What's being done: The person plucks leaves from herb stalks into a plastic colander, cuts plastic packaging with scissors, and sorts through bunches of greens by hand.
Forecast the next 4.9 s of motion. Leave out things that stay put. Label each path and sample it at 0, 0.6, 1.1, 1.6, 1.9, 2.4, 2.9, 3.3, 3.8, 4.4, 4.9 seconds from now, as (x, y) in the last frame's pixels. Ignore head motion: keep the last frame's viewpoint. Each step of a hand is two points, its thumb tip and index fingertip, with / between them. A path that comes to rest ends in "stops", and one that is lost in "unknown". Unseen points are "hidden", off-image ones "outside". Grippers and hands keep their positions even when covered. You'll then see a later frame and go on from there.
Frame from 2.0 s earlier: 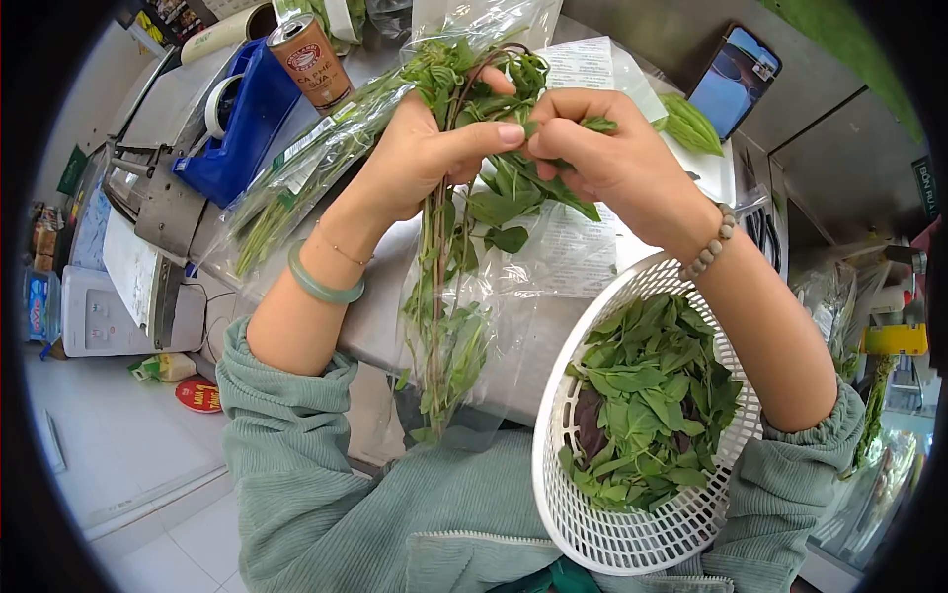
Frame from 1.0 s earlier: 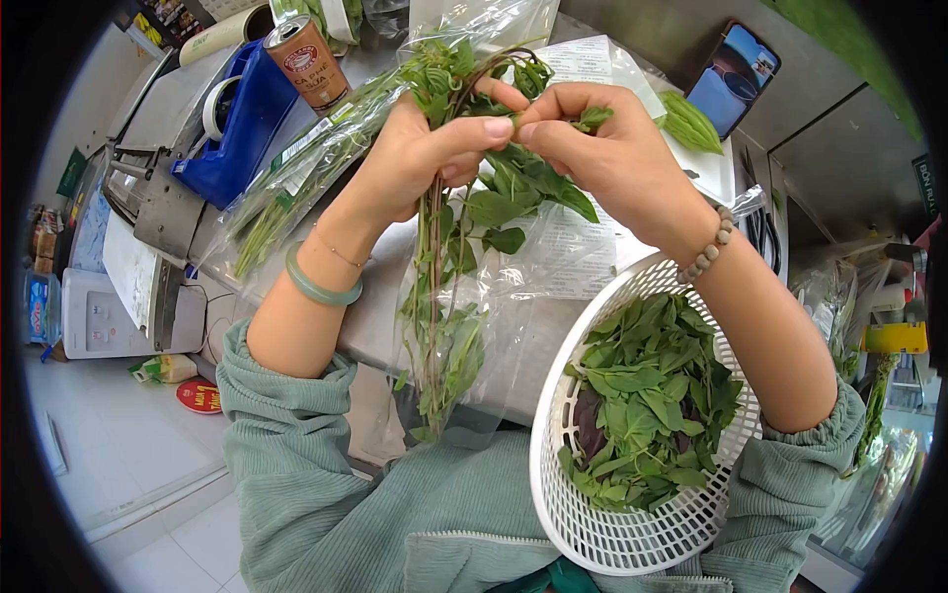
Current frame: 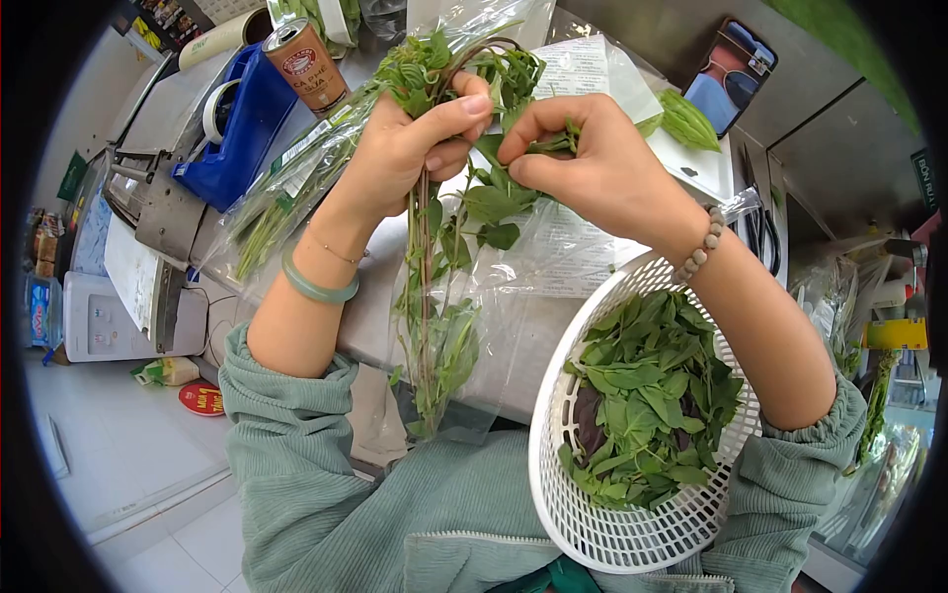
bunch of red-stemmed herbs: (441, 230) (437, 236) (433, 237) (407, 244) (411, 243) (466, 254) (469, 256) (500, 259) (496, 268) (429, 275) (494, 259)
clear plastic herb sleeve: (464, 331) (464, 331) (464, 331) (464, 331) (464, 331) (464, 331) (464, 331) (464, 331) (464, 331) (464, 331) (484, 277)
left hand: (480, 99)/(483, 109) (500, 134)/(506, 126) (515, 140)/(513, 138) (504, 125)/(504, 126) (487, 150)/(510, 123) (486, 205)/(555, 116) (490, 233)/(537, 136) (502, 171)/(526, 123) (497, 198)/(481, 162) (479, 167)/(486, 147) (455, 153)/(471, 157)
right hand: (519, 161)/(512, 158) (568, 88)/(554, 96) (570, 98)/(558, 103) (605, 172)/(621, 178) (695, 372)/(684, 359) (672, 162)/(662, 138) (570, 147)/(545, 128) (635, 165)/(622, 157) (638, 183)/(629, 164) (566, 136)/(582, 105) (583, 226)/(600, 223)

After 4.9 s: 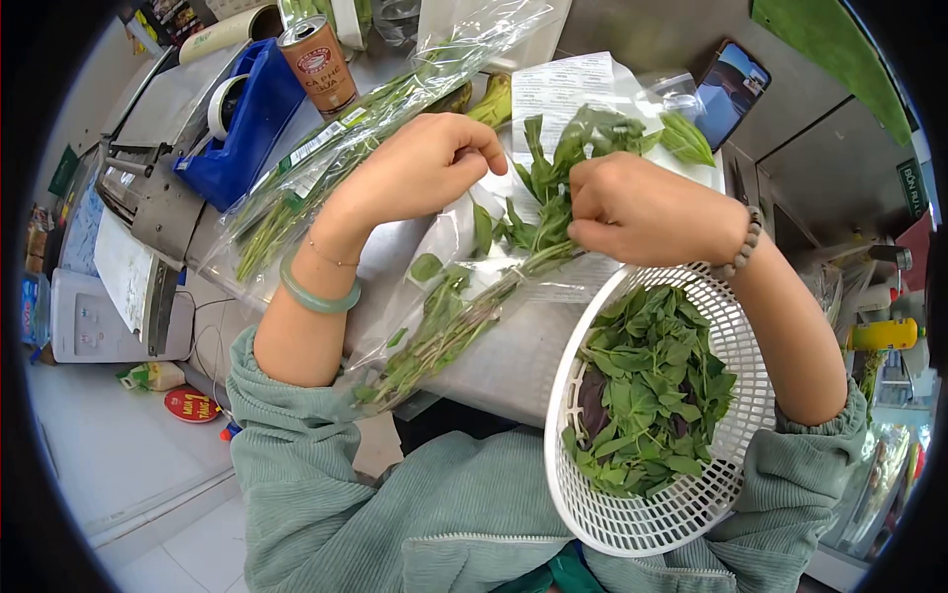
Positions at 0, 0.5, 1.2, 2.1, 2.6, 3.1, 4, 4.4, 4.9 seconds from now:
small leafy herb sprig: hidden hidden (522, 189) (569, 121) (574, 132) (569, 163) (592, 98) (591, 111) (544, 148)
left hand: (472, 162)/(486, 166) (476, 167)/(512, 156) (493, 187)/(498, 175) (524, 152)/(522, 152) (465, 72)/(478, 55) (516, 117)/(520, 94) (518, 141)/(525, 125) (513, 143)/(517, 129) (519, 164)/(530, 155)
right hand: (592, 235)/(608, 233) (544, 185)/(552, 166) (542, 196)/(547, 183) (586, 92)/(570, 105) (566, 97)/(551, 122) (543, 123)/(521, 149) (546, 94)/(539, 97) (554, 120)/(538, 114) (539, 133)/(533, 149)

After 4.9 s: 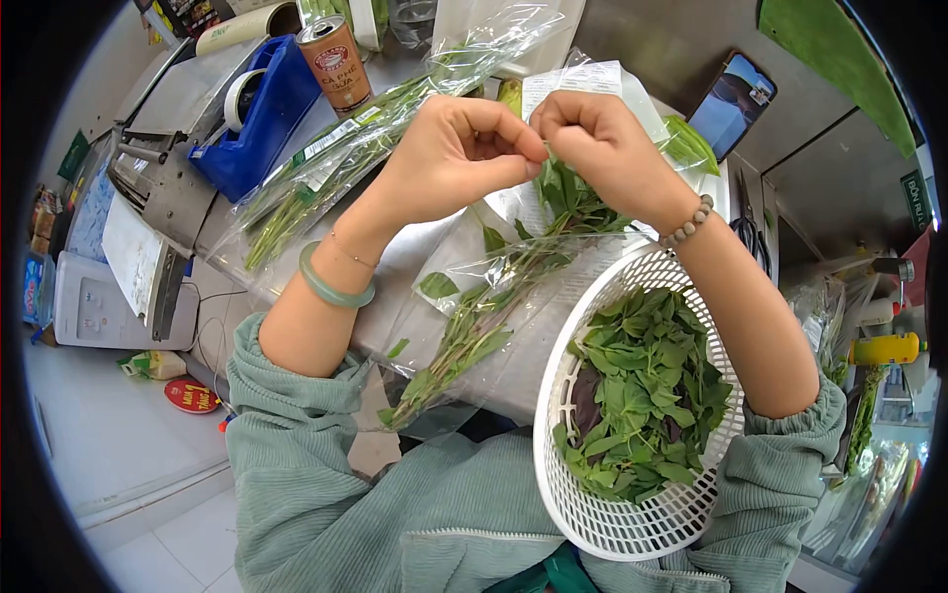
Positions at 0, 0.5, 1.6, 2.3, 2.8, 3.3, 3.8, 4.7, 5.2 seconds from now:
bunch of red-stemmed herbs: (511, 270) (511, 270) (622, 156) (918, 391) (839, 374) (840, 346) (888, 399) hidden hidden
clear plastic herb sleeve: (496, 292) (496, 292) (671, 167) hidden (843, 379) (839, 349) (883, 402) hidden hidden
bag of greens with label: (348, 145) (348, 145) hidden hidden hidden hidden hidden (390, 124) (433, 141)
small leafy herb sprig: (551, 151) (627, 147) hidden hidden hidden hidden hidden hidden hidden
left hand: (527, 166)/(538, 157) (529, 191)/(537, 164) (610, 170)/(616, 162) (895, 399)/(900, 390) (807, 404)/(805, 399) (815, 418)/(835, 420) (800, 423)/(833, 406) (400, 131)/(385, 107) (371, 111)/(391, 112)
right hand: (547, 136)/(541, 152) (604, 82)/(606, 112) (815, 184)/(834, 101) unknown

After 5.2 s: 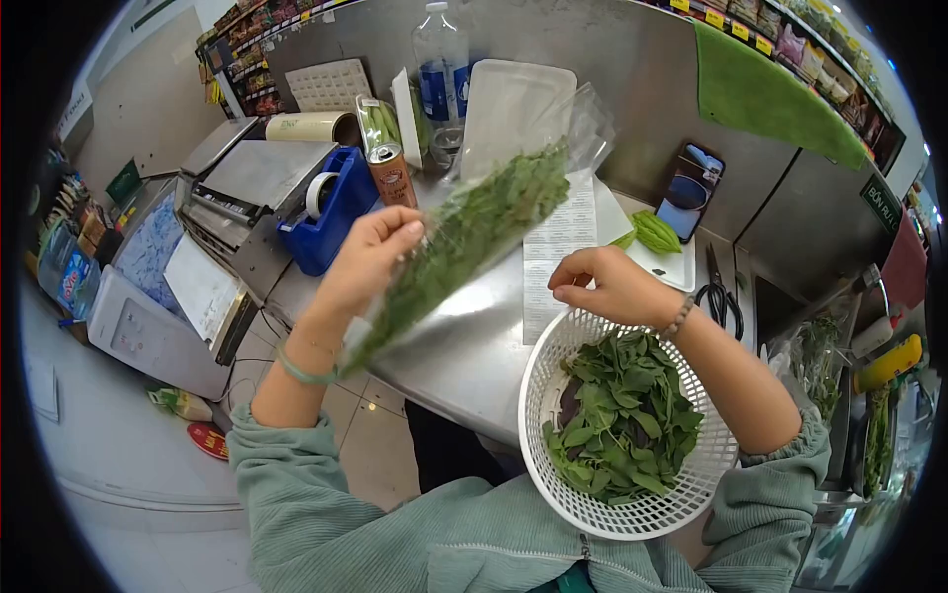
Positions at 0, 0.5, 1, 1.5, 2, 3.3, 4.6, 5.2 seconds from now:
bag of greens with label: (452, 245) (513, 304) (494, 323) (443, 307) (443, 311) (488, 303) (485, 344) (481, 355)
clear bag of leafy greens: (471, 237) (518, 312) (517, 323) (457, 300) (466, 289) (498, 303) (505, 344) (497, 347)
black scissors: (717, 294) (717, 294) (717, 294) (717, 294) (717, 294) (717, 294) (738, 320) (621, 326)
left hand: (418, 225)/(429, 226) (515, 286)/(519, 258) (496, 279)/(506, 265) (415, 272)/(421, 258) (488, 294)/(475, 279) (491, 248)/(490, 269) (486, 313)/(505, 287) (482, 346)/(496, 284)
right hand: (561, 296)/(561, 293) (535, 305)/(555, 300) (548, 302)/(557, 309) (541, 301)/(560, 318) (540, 300)/(557, 315) (545, 298)/(538, 270) (750, 335)/(746, 331) (662, 367)/(681, 313)

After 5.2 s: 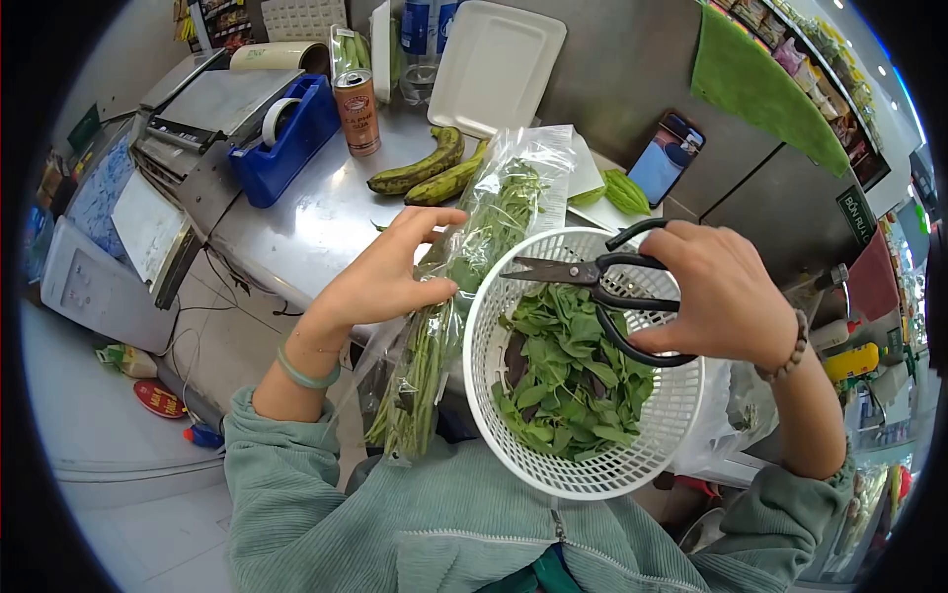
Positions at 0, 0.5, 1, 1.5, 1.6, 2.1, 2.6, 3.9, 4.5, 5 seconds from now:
bag of greens with label: (441, 296) (424, 298) (420, 296) (433, 303) (434, 297) (438, 289) (452, 267) (444, 264) (443, 276) (450, 265)
black scissors: (600, 276) (569, 237) (557, 246) (552, 262) (550, 260) (550, 270) (559, 255) (524, 249) (537, 260) (531, 234)
left hand: (443, 286)/(464, 219) (439, 246)/(451, 225) (424, 249)/(429, 245) (438, 267)/(426, 254) (434, 264)/(424, 250) (429, 246)/(411, 232) (430, 240)/(410, 227) (429, 228)/(408, 231) (424, 239)/(402, 248) (467, 270)/(448, 283)
right hand: (645, 323)/(669, 268) (629, 288)/(637, 213) (603, 320)/(633, 235) (589, 333)/(625, 258) (580, 331)/(623, 265) (575, 349)/(629, 280) (577, 308)/(634, 264) (536, 297)/(599, 258) (555, 306)/(612, 280) (553, 288)/(603, 254)

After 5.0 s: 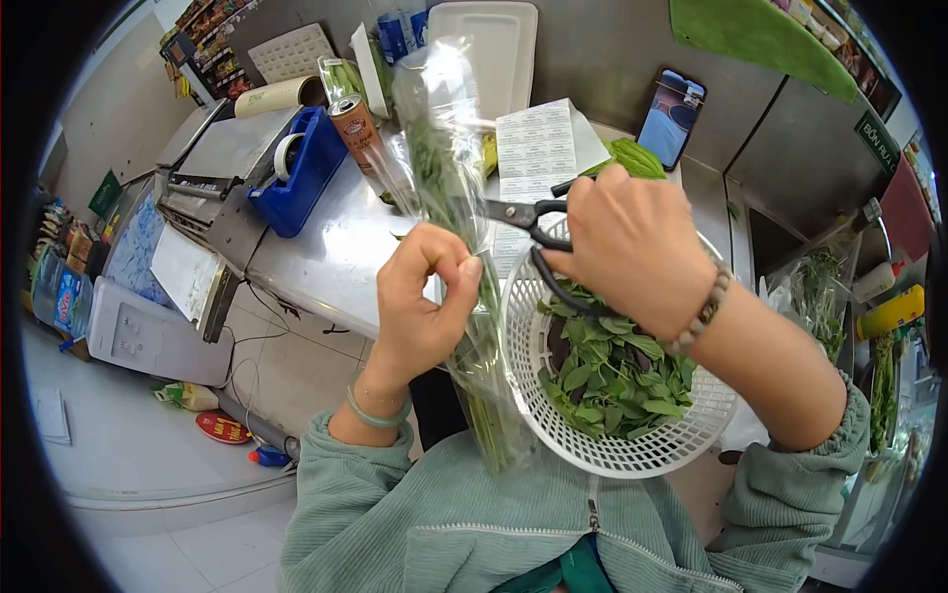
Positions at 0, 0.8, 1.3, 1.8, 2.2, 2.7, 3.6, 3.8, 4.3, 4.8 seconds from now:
bag of greens with label: (444, 259) (398, 234) (378, 235) (379, 226) (377, 235) (379, 226) (420, 220) stops
clear bag of leafy greens: (471, 267) (506, 240) stops
black scissors: (533, 216) (673, 215) (641, 207) (663, 208) stops
left hand: (470, 262)/(451, 276) (352, 219)/(369, 211) (340, 224)/(353, 212) (340, 224)/(349, 217) (341, 226)/(350, 220) (337, 224)/(345, 220) (904, 390)/(903, 361) (892, 399)/(891, 361) (743, 577)/(865, 398) unknown
right hand: (564, 265)/(608, 223) (691, 250)/(720, 222) (658, 233)/(666, 220) (734, 204)/(735, 194) (736, 200)/(732, 196) (833, 305)/(836, 312) unknown

